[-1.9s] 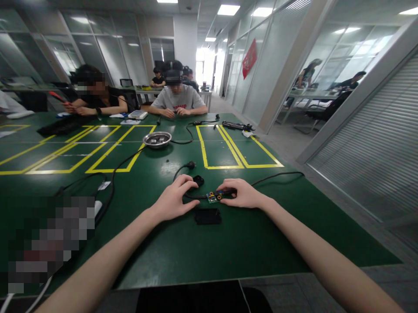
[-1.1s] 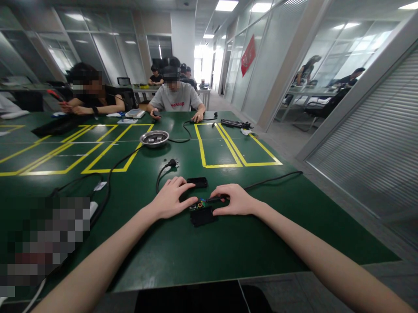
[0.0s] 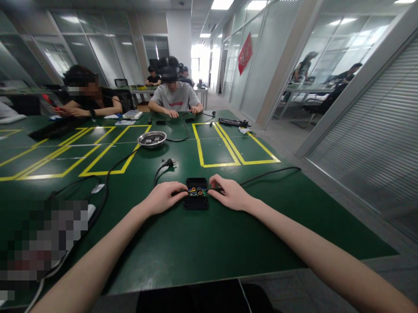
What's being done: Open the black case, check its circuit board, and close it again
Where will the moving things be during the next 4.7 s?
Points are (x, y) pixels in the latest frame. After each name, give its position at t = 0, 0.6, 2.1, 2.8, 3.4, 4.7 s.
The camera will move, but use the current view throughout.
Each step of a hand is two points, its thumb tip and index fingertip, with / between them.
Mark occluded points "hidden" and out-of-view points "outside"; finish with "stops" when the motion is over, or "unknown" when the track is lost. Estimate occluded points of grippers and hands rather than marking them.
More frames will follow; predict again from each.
green circuit board with black power cord: (197, 192) (196, 188) (196, 200) (195, 203) stops
left hand: (186, 193)/(186, 195) (178, 181)/(165, 194) (185, 192)/(163, 195) (185, 195)/(163, 195) (185, 199)/(162, 199) (185, 198)/(169, 205)
right hand: (207, 194)/(208, 189) (218, 178)/(234, 190) (220, 187)/(238, 190) (219, 193)/(238, 192) (219, 198)/(239, 194) (221, 203)/(240, 196)

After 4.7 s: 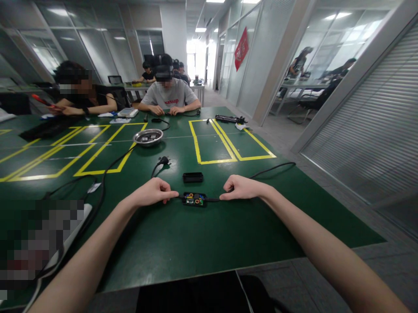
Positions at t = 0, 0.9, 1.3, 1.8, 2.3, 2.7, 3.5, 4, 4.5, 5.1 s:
black plastic case base: (195, 203) (195, 203) (195, 203) (195, 203) (198, 201) (199, 199) (192, 204) (197, 197) (199, 202) (250, 147)
black plastic case lid: (193, 177) (193, 177) (193, 177) (199, 184) (197, 191) (197, 194) (194, 199) (198, 193) (200, 198) (252, 144)
left hand: (182, 195)/(167, 203) (183, 197)/(167, 203) (190, 200)/(189, 177) (191, 201)/(193, 186) (191, 201)/(198, 187) (192, 201)/(195, 190) (200, 206)/(195, 197) (198, 197)/(191, 195) (194, 190)/(190, 199) (198, 204)/(202, 191)
right hand: (219, 199)/(237, 192) (206, 199)/(226, 196) (206, 185)/(201, 174) (207, 187)/(206, 186) (205, 197)/(205, 191) (204, 206)/(202, 195) (201, 203)/(192, 195) (201, 200)/(196, 192) (200, 209)/(190, 191) (251, 147)/(251, 142)

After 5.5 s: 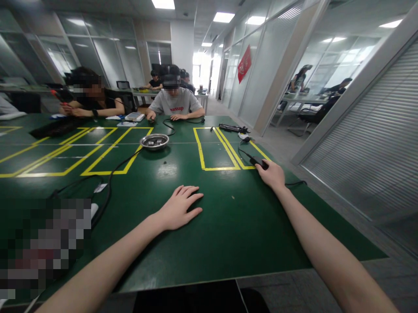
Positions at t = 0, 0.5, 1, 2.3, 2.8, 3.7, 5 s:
green circuit board with black power cord: hidden hidden (260, 166) (272, 162) (210, 201) (215, 198) (202, 202)
black plastic case base: (259, 165) (265, 163) (260, 168) (263, 170) (196, 205) (210, 222) (204, 212)
black plastic case lid: (259, 162) (265, 160) (266, 160) (263, 164) (200, 194) (200, 191) (198, 188)
left hand: (201, 210)/(204, 197) (201, 210)/(204, 197) (201, 210)/(204, 197) (202, 211)/(205, 197) (204, 213)/(205, 193) (205, 229)/(209, 193) (199, 221)/(202, 194)
right hand: (255, 165)/(259, 162) (261, 163)/(266, 159) (267, 160)/(267, 163) (267, 165)/(270, 159) (209, 206)/(204, 201) (216, 201)/(226, 199) (209, 207)/(211, 203)

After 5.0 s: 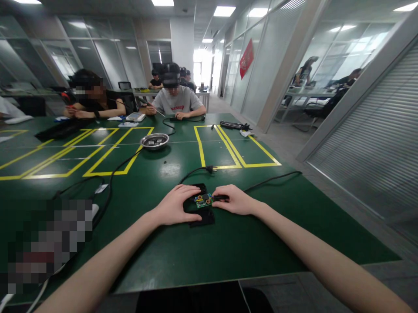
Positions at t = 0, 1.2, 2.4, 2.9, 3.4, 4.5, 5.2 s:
green circuit board with black power cord: (203, 202) (198, 201) (198, 196) (196, 195) (198, 197) (199, 206) (198, 206)
left hand: (200, 221)/(203, 193) (200, 209)/(200, 197) (189, 186)/(186, 190) (175, 177)/(162, 191) (189, 189)/(180, 200) (192, 195)/(181, 208) (192, 194)/(185, 204)
right hand: (210, 206)/(211, 203) (206, 201)/(207, 202) (207, 196)/(212, 198) (207, 196)/(211, 196) (207, 196)/(212, 197) (209, 202)/(212, 205) (207, 200)/(215, 207)

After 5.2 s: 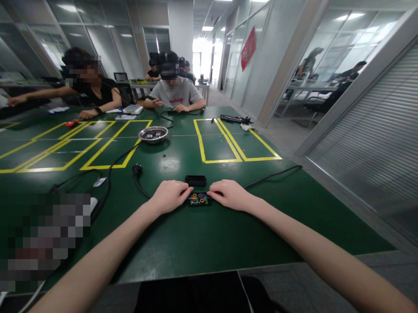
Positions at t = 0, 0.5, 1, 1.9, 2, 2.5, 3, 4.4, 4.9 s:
black plastic case base: (199, 203) (199, 203) (199, 203) (197, 202) (198, 201) (201, 197) (196, 196) (208, 185) (262, 150)
black plastic case lid: (195, 180) (201, 184) (199, 189) (197, 196) (197, 195) (201, 192) (196, 191) (208, 181) (262, 146)
left hand: (192, 188)/(184, 197) (196, 210)/(199, 177) (196, 209)/(200, 184) (197, 208)/(197, 194) (198, 205)/(197, 194) (197, 199)/(199, 191) (199, 195)/(194, 195) (195, 190)/(199, 171) (197, 199)/(204, 178)
right hand: (207, 194)/(215, 200) (206, 192)/(198, 177) (209, 192)/(199, 186) (206, 202)/(204, 199) (207, 202)/(204, 196) (206, 200)/(204, 195) (207, 198)/(203, 200) (210, 190)/(202, 176) (258, 149)/(263, 143)

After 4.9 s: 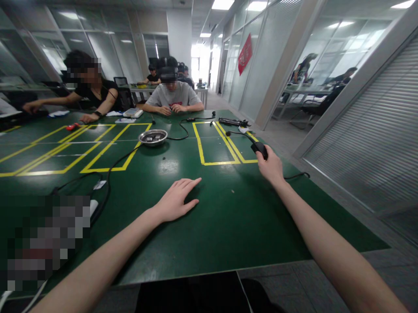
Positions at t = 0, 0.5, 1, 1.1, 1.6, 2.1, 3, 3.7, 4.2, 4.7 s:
green circuit board with black power cord: hidden hidden hidden hidden hidden hidden (259, 160) (267, 159) (241, 168) (209, 198)
black plastic case base: (260, 152) (263, 155) (255, 157) (256, 160) (255, 160) (261, 161) (260, 164) (260, 161) (235, 172) (208, 230)
black plastic case lid: (260, 148) (263, 150) (255, 154) (256, 156) (255, 157) (261, 157) (266, 157) (261, 156) (237, 164) (194, 201)
left hand: (197, 200)/(203, 180) (197, 201)/(203, 184) (197, 201)/(203, 184) (197, 201)/(203, 185) (197, 201)/(203, 186) (197, 201)/(203, 190) (197, 202)/(202, 194) (197, 201)/(202, 194) (198, 202)/(205, 191) (204, 222)/(199, 202)
right hand: (256, 152)/(261, 145) (260, 153)/(264, 148) (252, 158)/(253, 151) (253, 159)/(256, 154) (252, 161)/(254, 155) (257, 162)/(260, 155) (262, 158)/(269, 156) (257, 159)/(264, 157) (235, 172)/(236, 166) (209, 205)/(203, 195)

